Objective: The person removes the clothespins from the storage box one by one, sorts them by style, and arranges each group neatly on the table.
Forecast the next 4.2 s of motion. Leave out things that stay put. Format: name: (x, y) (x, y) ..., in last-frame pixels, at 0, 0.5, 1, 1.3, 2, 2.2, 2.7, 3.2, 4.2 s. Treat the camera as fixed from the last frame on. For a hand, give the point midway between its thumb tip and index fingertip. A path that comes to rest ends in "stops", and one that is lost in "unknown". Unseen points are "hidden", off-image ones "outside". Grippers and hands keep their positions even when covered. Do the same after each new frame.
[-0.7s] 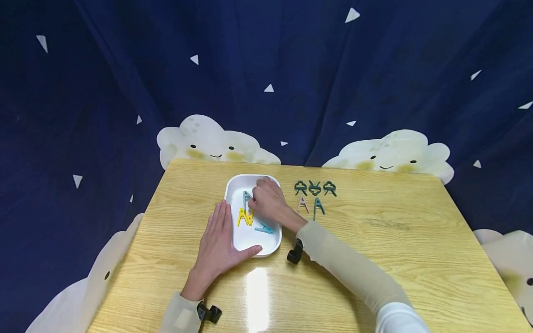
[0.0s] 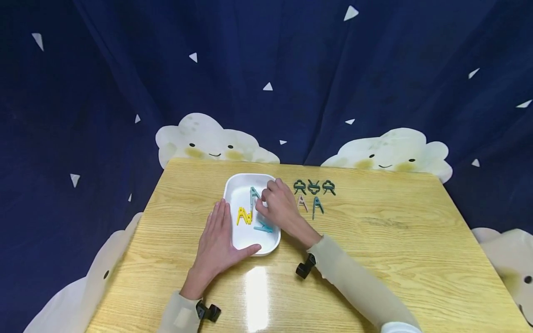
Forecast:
pale teal clothespin: (254, 195) (267, 196) (271, 198) (275, 198) (286, 197) (291, 198) (305, 199) (323, 196) (332, 204)
right hand: (266, 201) (278, 204) (282, 206) (286, 207) (297, 205) (301, 206) (316, 208) (333, 204) (341, 212)

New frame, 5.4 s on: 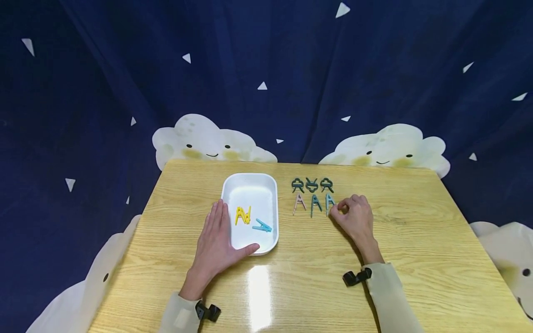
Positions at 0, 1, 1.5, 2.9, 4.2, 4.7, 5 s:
bright blue clothespin: (262, 226) (262, 226) (262, 226) (253, 219) stops
right hand: (339, 208) (286, 216) (266, 219) (257, 222) stops

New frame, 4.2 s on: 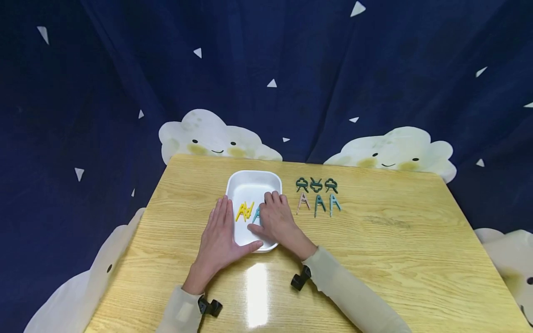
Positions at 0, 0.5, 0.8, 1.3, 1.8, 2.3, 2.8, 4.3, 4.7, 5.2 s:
bright blue clothespin: (257, 216) (257, 216) (257, 216) (257, 216) (258, 214) (264, 213) (276, 213) (302, 217) stops
right hand: (260, 221) (260, 218) (261, 218) (260, 217) (260, 216) (264, 213) (276, 213) (304, 224) stops

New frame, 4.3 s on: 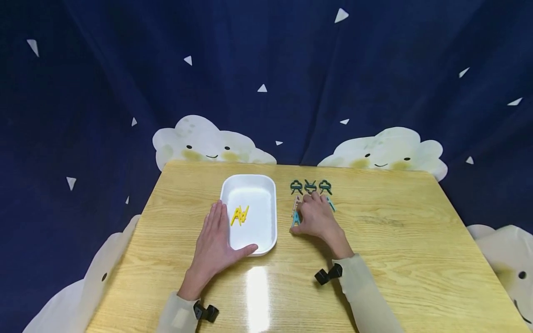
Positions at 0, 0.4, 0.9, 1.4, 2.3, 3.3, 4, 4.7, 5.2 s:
yellow clothespin: (243, 216) (243, 216) (243, 216) (243, 216) (243, 216) (254, 214) stops
right hand: (298, 225) (300, 228) (300, 229) (296, 215) (252, 212) (254, 218) stops

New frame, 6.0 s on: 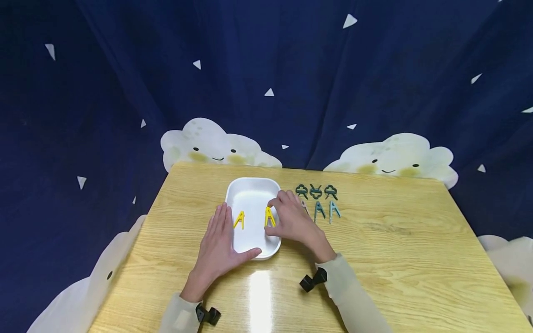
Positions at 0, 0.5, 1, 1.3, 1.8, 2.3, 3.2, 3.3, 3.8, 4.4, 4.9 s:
yellow clothespin: (270, 216) (274, 217) (280, 217) (289, 218) (305, 220) (320, 222) (321, 228) stops
right hand: (270, 218) (275, 217) (281, 218) (289, 218) (305, 219) (320, 223) (321, 231) (321, 231) (321, 231) (320, 229) (307, 221)

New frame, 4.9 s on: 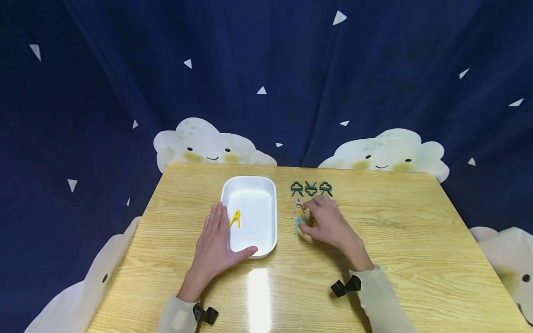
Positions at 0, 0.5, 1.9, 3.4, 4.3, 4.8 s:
yellow clothespin: (236, 218) (236, 218) (236, 218) (237, 218) (254, 215) (268, 216)
right hand: (303, 218) (277, 223) (243, 218) (242, 217) (259, 216) (273, 217)

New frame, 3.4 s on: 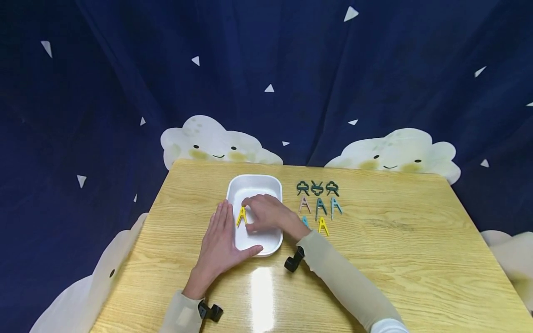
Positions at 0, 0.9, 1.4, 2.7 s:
yellow clothespin: (242, 216) (259, 214) (273, 215) (330, 223)
right hand: (247, 216) (264, 215) (279, 217) (334, 224)

